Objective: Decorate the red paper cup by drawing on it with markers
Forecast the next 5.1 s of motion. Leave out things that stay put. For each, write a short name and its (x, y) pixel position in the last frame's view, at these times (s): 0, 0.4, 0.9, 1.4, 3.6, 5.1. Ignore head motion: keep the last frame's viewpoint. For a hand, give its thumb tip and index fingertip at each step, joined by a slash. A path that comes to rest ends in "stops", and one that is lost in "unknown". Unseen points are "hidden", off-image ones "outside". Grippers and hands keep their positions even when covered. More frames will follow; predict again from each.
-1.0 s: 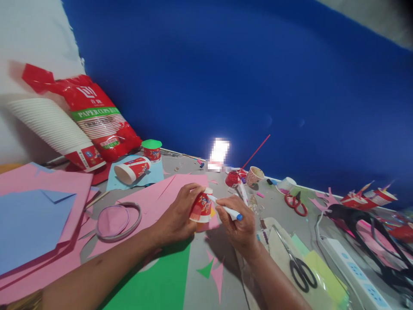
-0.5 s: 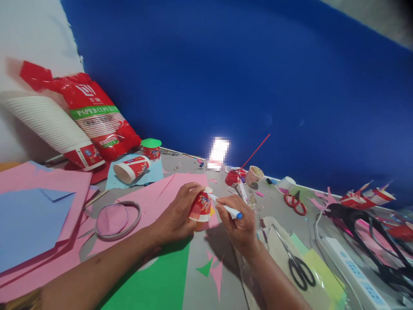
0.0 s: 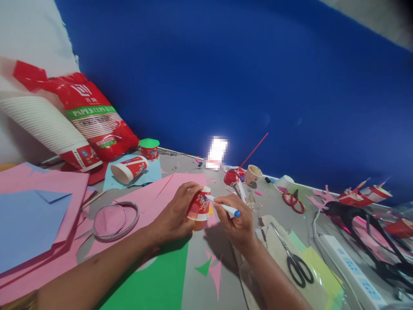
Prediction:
white marker with blue end: (224, 206) (222, 207) (223, 206) (225, 206) (262, 160) (276, 160)
right hand: (217, 203)/(212, 206) (216, 204)/(212, 207) (217, 204)/(211, 207) (217, 202)/(212, 203) (260, 161)/(258, 163) (279, 152)/(280, 161)

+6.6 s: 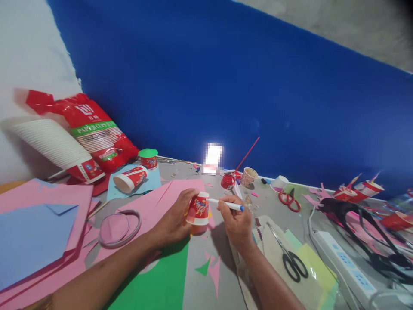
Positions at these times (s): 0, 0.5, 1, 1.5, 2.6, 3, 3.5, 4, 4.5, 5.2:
white marker with blue end: (226, 204) (223, 206) (222, 206) (221, 208) (221, 210) (221, 208) (221, 208) (223, 207) (223, 207) (225, 204)
right hand: (220, 202)/(218, 205) (216, 203)/(213, 205) (216, 203)/(213, 206) (215, 205)/(212, 209) (214, 206)/(211, 211) (215, 206)/(211, 212) (214, 205)/(211, 212) (217, 204)/(213, 209) (217, 204)/(213, 209) (220, 201)/(217, 207)

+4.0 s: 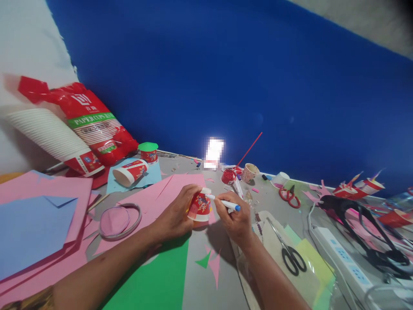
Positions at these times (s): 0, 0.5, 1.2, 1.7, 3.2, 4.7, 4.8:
white marker with blue end: (224, 202) (224, 202) (226, 199) (228, 198) (225, 203) (218, 209) (218, 209)
right hand: (218, 198)/(214, 204) (218, 199)/(214, 204) (221, 196)/(218, 202) (223, 194)/(220, 200) (220, 199)/(217, 205) (211, 205)/(209, 211) (211, 206)/(208, 211)

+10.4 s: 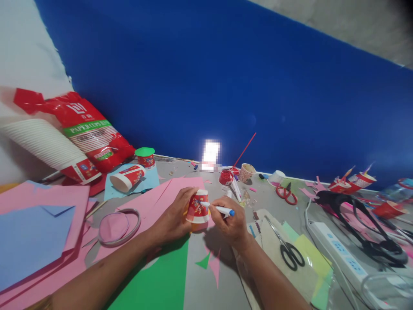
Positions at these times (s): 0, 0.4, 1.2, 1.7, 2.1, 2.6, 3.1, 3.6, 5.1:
red patterned paper cup: (198, 208) (198, 207) (199, 207) (199, 208) (198, 208) (199, 209) (198, 209) (198, 208) (223, 196)
white marker with blue end: (219, 208) (222, 206) (220, 207) (218, 207) (224, 203) (220, 206) (222, 204) (221, 205) (245, 190)
left hand: (197, 217)/(201, 190) (198, 218)/(200, 192) (196, 218)/(201, 193) (195, 217)/(201, 193) (198, 218)/(201, 193) (198, 217)/(201, 193) (198, 218)/(201, 193) (199, 218)/(201, 192) (194, 208)/(195, 189)
right hand: (212, 205)/(210, 211) (216, 203)/(214, 210) (212, 202)/(210, 209) (211, 203)/(209, 209) (218, 199)/(215, 205) (214, 203)/(212, 210) (215, 201)/(212, 207) (214, 202)/(212, 209) (236, 192)/(237, 188)

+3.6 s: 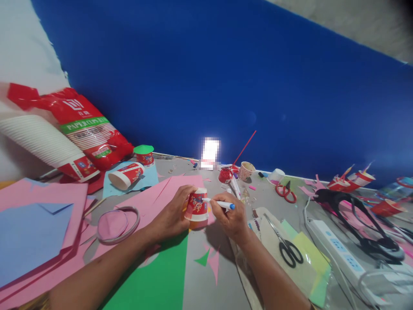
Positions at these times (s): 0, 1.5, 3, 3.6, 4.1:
red patterned paper cup: (197, 206) (222, 194) (201, 194) (198, 203) (200, 203)
white marker with blue end: (220, 203) (244, 188) (221, 201) (224, 193) (222, 195)
left hand: (198, 216)/(200, 190) (193, 206)/(194, 187) (202, 210)/(187, 179) (194, 221)/(199, 187) (197, 223)/(202, 188)
right hand: (213, 200)/(211, 207) (236, 190)/(236, 186) (213, 204)/(214, 197) (208, 216)/(220, 187) (208, 227)/(217, 188)

